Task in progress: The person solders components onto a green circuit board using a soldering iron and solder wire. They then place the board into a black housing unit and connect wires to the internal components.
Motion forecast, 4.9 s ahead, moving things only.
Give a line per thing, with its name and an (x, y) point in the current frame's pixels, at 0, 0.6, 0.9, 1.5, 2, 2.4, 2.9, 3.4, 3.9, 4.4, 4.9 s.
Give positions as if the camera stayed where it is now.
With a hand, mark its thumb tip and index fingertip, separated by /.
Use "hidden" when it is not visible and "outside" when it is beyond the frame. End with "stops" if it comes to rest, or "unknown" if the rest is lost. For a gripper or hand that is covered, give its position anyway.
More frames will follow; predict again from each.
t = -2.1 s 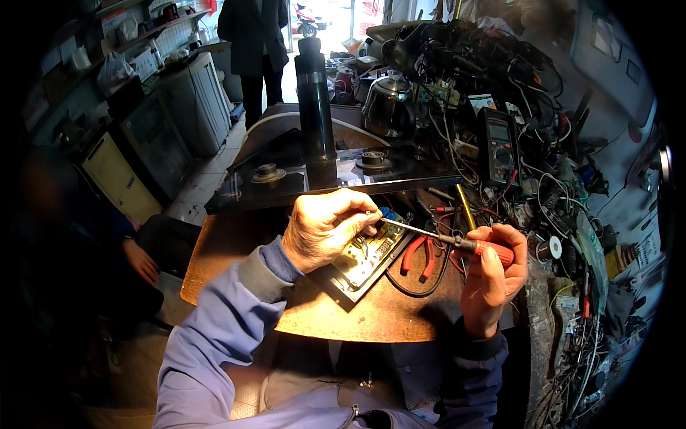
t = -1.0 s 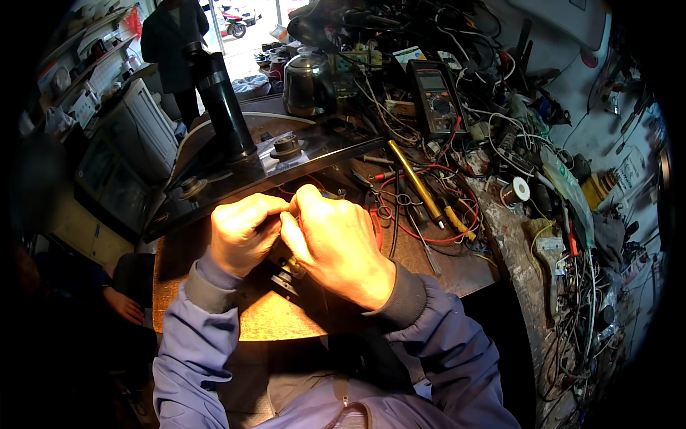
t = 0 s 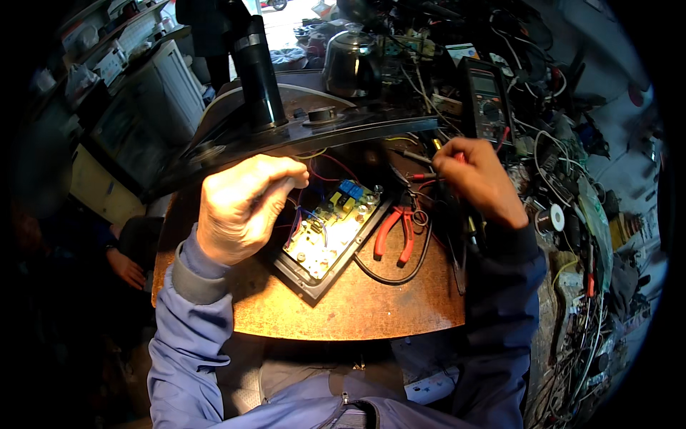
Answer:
red-handled screwdriver: (459, 159) (406, 211) (372, 264) (408, 222) hidden hidden hidden hidden hidden hidden hidden
black appliance top panel with spout: (284, 137) (287, 133) (273, 152) (263, 161) (255, 165) (251, 168) (265, 161) (270, 152) (264, 152) (265, 133) (261, 135)
black housing with circuit board: (319, 217) (290, 219) (260, 234) (245, 240) (246, 241) (246, 242) (249, 241) (247, 241) (245, 240) (260, 234) (260, 234)
left hand: (287, 178)/(300, 167) (225, 154)/(245, 133) (175, 160)/(193, 143) (159, 165)/(174, 147) (155, 165)/(171, 151) (150, 167)/(164, 150) (156, 161)/(169, 146) (164, 157)/(178, 139) (189, 162)/(197, 149) (268, 221)/(262, 196) (267, 219)/(265, 203)
right hand: (437, 168)/(435, 171) (395, 215)/(400, 212) (359, 265)/(354, 240) (380, 226)/(383, 227) (450, 147)/(452, 143) (418, 200)/(422, 185) (425, 181)/(423, 179) (360, 196)/(352, 186) (343, 200)/(336, 189) (285, 211)/(282, 197) (278, 219)/(274, 200)

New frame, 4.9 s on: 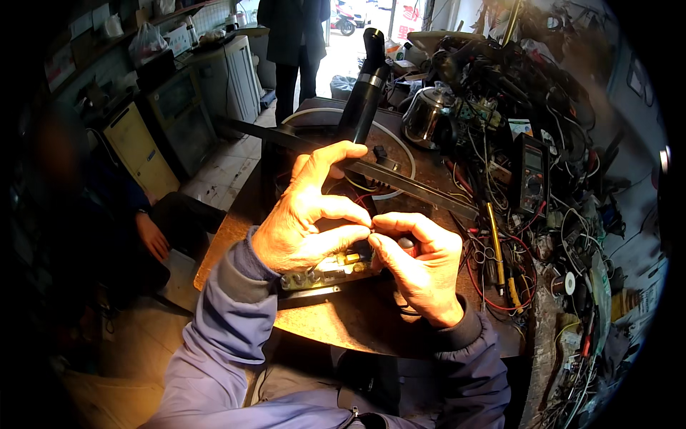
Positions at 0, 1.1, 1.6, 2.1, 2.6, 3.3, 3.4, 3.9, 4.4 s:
black appliance top panel with spout: (354, 163) (369, 171) (376, 173) (379, 174) (372, 171) (372, 178) (371, 179) (367, 180) (361, 180)
red-handled pliers: (438, 269) (438, 269) (439, 265) (493, 211) (549, 225) (532, 244) stops
left hand: (359, 238)/(365, 225) (331, 206)/(331, 187) (328, 204)/(326, 187) (327, 200)/(328, 185) (318, 183)/(319, 174) (310, 183)/(312, 173) (310, 182)/(311, 172) (302, 183)/(306, 175) (293, 182)/(296, 175)
right hand: (372, 241)/(373, 224) (480, 238)/(478, 229) (445, 290)/(445, 283) (501, 220)/(500, 214) (546, 232)/(548, 233) (481, 252)/(493, 244) (490, 248)/(499, 241) (474, 245)/(474, 244) (488, 255)/(489, 251)

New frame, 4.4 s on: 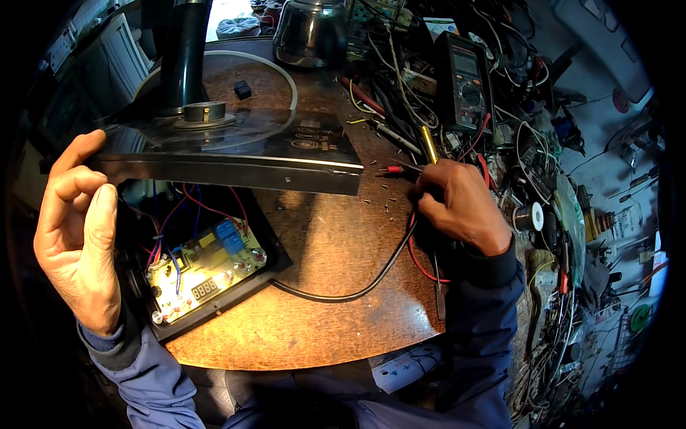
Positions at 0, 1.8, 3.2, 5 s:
black appliance top panel with spout: (195, 145) (146, 135) (136, 135) (138, 135)
small screw: hidden (318, 248) (186, 199) (137, 233)
left hand: (102, 192)/(101, 183) (172, 222)/(157, 194) (186, 213)/(171, 206) (193, 208)/(180, 196)
right hand: (423, 195)/(423, 188) (329, 254)/(332, 246) (329, 279)/(336, 227) unknown

